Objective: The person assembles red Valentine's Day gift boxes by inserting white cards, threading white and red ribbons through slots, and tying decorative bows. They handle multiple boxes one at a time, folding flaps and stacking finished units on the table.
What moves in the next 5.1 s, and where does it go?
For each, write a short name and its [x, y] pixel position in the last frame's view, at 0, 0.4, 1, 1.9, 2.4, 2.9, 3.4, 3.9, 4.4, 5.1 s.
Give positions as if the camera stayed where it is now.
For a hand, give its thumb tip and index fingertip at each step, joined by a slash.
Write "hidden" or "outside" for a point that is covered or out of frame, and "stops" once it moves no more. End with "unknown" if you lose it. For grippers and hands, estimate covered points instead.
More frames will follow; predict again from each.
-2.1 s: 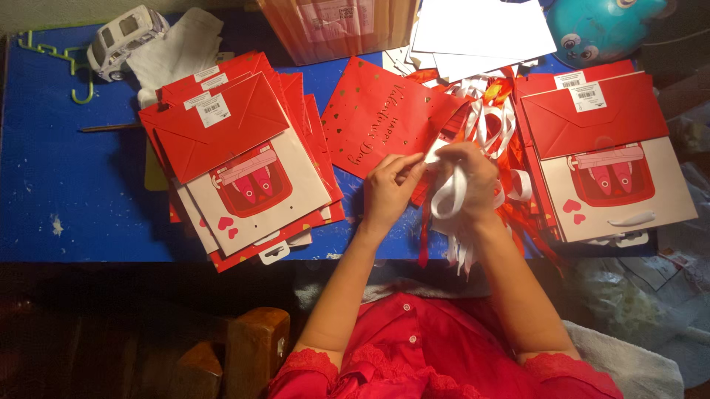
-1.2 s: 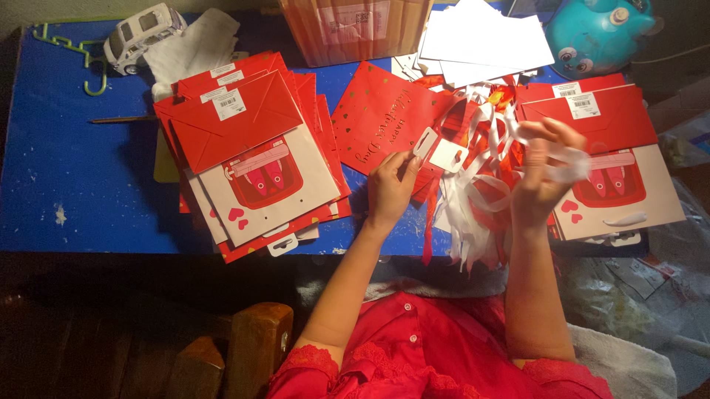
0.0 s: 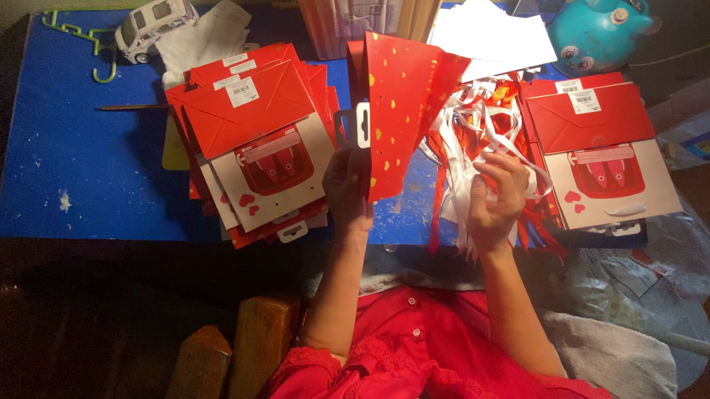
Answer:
red Happy Valentine's Day gift bag: [399, 109] [416, 120] [421, 124] [448, 197] [474, 177] [471, 141] [479, 176] [449, 138] [442, 139] [432, 159]
white rectangular card insert: hidden hidden hidden hidden hidden hidden hidden hidden [527, 91] [509, 143]
left hand: [354, 156]/[361, 150] [372, 161]/[380, 164] [441, 183]/[423, 178] [441, 189]/[450, 174] [453, 163]/[460, 159] [439, 90]/[460, 82] [456, 114]/[465, 101] [401, 76]/[406, 60] [445, 200]/[449, 144] [394, 136]/[350, 89]
right hand: [476, 178]/[476, 167] [450, 165]/[458, 150] [453, 182]/[462, 148] [486, 182]/[481, 175] [470, 222]/[480, 211] [452, 175]/[454, 171] [433, 144]/[433, 142] [487, 161]/[473, 148] [583, 114]/[582, 113] [556, 124]/[569, 102]

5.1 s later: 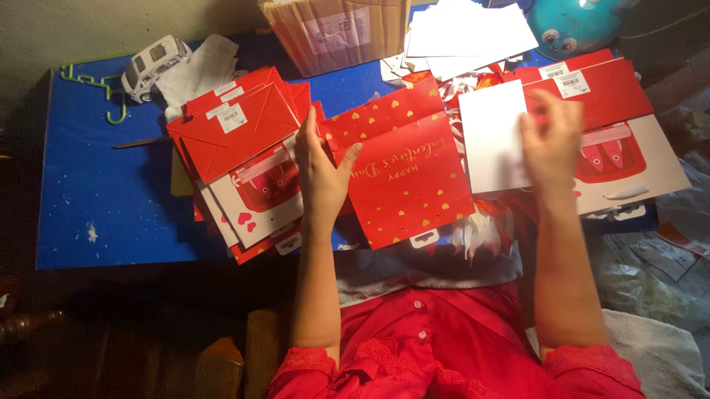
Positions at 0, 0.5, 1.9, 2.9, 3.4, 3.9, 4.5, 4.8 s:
red Happy Valentine's Day gift bag: [399, 164] [402, 181] [262, 166] stops
white rectangular card insert: [495, 136] [500, 137] [500, 137] [494, 138] [502, 119] [476, 32] [469, 39] [469, 39]
left hand: [360, 147]/[310, 109] [342, 156]/[343, 131] [261, 151]/[225, 136] [462, 148]/[440, 112] [457, 137]/[424, 96] [447, 127]/[415, 93] [464, 130]/[472, 114] [567, 178]/[578, 159]
right hand: [523, 116]/[532, 92] [440, 128]/[442, 93] [277, 156]/[259, 130] [499, 151]/[523, 129] [522, 114]/[520, 121] [486, 44]/[481, 50] [563, 113]/[542, 113] [685, 175]/[658, 169]

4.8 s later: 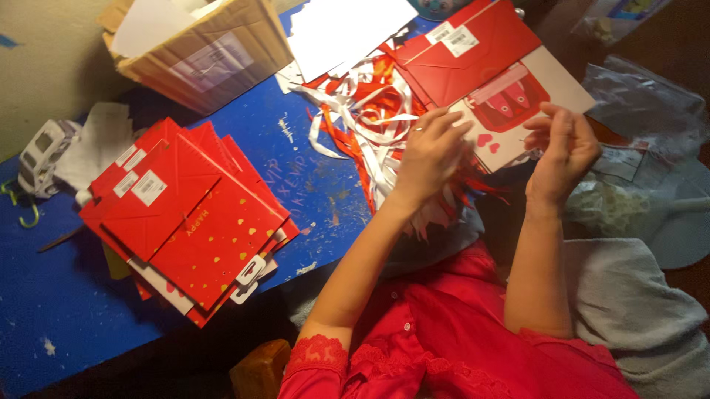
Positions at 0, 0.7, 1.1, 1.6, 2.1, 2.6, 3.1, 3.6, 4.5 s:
cream and red Packed with Love gift bag: [496, 86] [496, 86] [547, 78] [350, 137] [327, 168] [328, 165] [326, 168] stops
white ribbon handle: [538, 132] [559, 125] [575, 120] [394, 143] [356, 147] [352, 141] [347, 159] [349, 163] [342, 165]
left hand: [467, 145]/[468, 125] [517, 127]/[515, 120] [524, 170]/[538, 143] [377, 215]/[373, 201] [349, 157]/[335, 150] [342, 150]/[341, 153] [328, 158]/[326, 165] [332, 154]/[331, 153] [308, 150]/[312, 150]
right hand: [565, 110]/[543, 110] [586, 128]/[580, 115] [573, 138]/[578, 105] [394, 153]/[377, 143] [356, 165]/[348, 144] [347, 147]/[345, 132] [350, 143]/[346, 134] [352, 147]/[346, 138] [347, 150]/[340, 139]

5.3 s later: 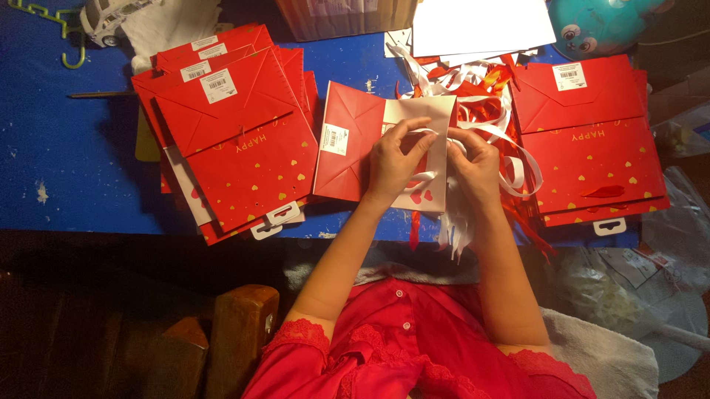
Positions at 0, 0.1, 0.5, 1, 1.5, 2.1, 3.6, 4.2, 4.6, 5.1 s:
cream and red Packed with Love gift bag: [384, 147] [384, 148] [384, 147] [383, 148] [382, 147] [382, 146] [384, 145] [383, 145] [374, 126] [374, 124]
white ribbon handle: [422, 155] [421, 155] [419, 153] [416, 147] [411, 150] [417, 153] [420, 160] [386, 135] [376, 117] [377, 119]
left hand: [432, 140]/[426, 124] [432, 138]/[429, 131] [430, 137]/[422, 126] [421, 126]/[418, 122] [420, 127]/[418, 127] [430, 138]/[423, 137] [433, 145]/[431, 133] [439, 181]/[427, 173] [417, 149]/[408, 147] [417, 153]/[407, 139]
right hand: [446, 145]/[441, 131] [445, 144]/[441, 131] [445, 142]/[441, 132] [445, 143]/[441, 132] [444, 141]/[440, 131] [444, 136]/[443, 135] [442, 136]/[440, 131] [446, 135]/[442, 130] [430, 156]/[424, 137] [426, 156]/[426, 145]

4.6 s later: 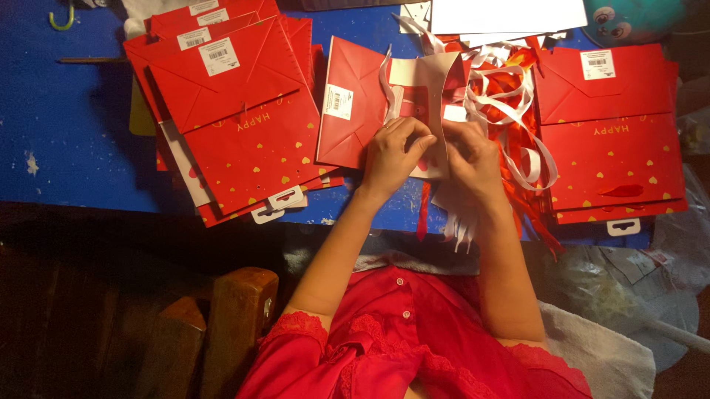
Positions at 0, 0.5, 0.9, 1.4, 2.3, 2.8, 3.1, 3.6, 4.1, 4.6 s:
white ribbon handle: [392, 100] [392, 102] [391, 104] [391, 105] [377, 107] [385, 114] [436, 133] [443, 121] [474, 107] [463, 110]
right hand: [446, 145]/[441, 124] [441, 145]/[442, 133] [447, 131]/[446, 127] [437, 143]/[442, 129] [447, 135]/[451, 131] [438, 141]/[441, 128] [452, 131]/[458, 129] [434, 143]/[445, 128] [473, 127]/[492, 114] [439, 140]/[442, 134]

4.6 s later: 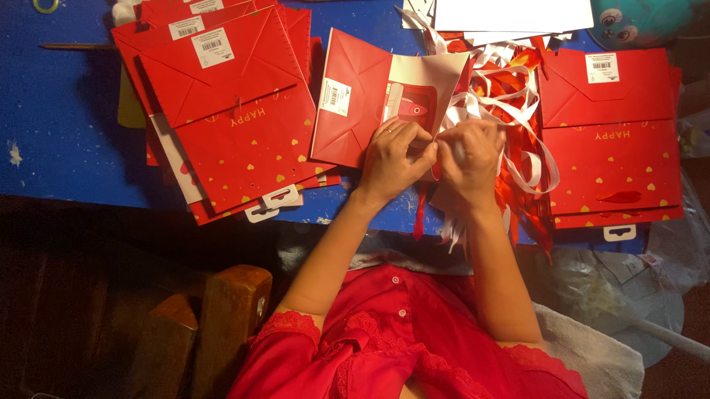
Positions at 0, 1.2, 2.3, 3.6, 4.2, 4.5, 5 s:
cream and red Packed with Love gift bag: [387, 104] [388, 105] [384, 103] [412, 78] [402, 96] [406, 88] [403, 80]
white ribbon handle: hidden hidden hidden hidden [444, 126] [460, 100] [460, 89]
left hand: [435, 146]/[424, 141] [431, 140]/[429, 133] [438, 142]/[431, 129] [419, 188]/[419, 196] [440, 138]/[448, 116] [466, 108]/[454, 96] [459, 91]/[447, 91]
right hand: [440, 143]/[444, 137] [450, 138]/[456, 135] [452, 139]/[447, 126] [477, 105]/[476, 90] [498, 99]/[495, 84] [484, 96]/[486, 79] [466, 89]/[465, 74]

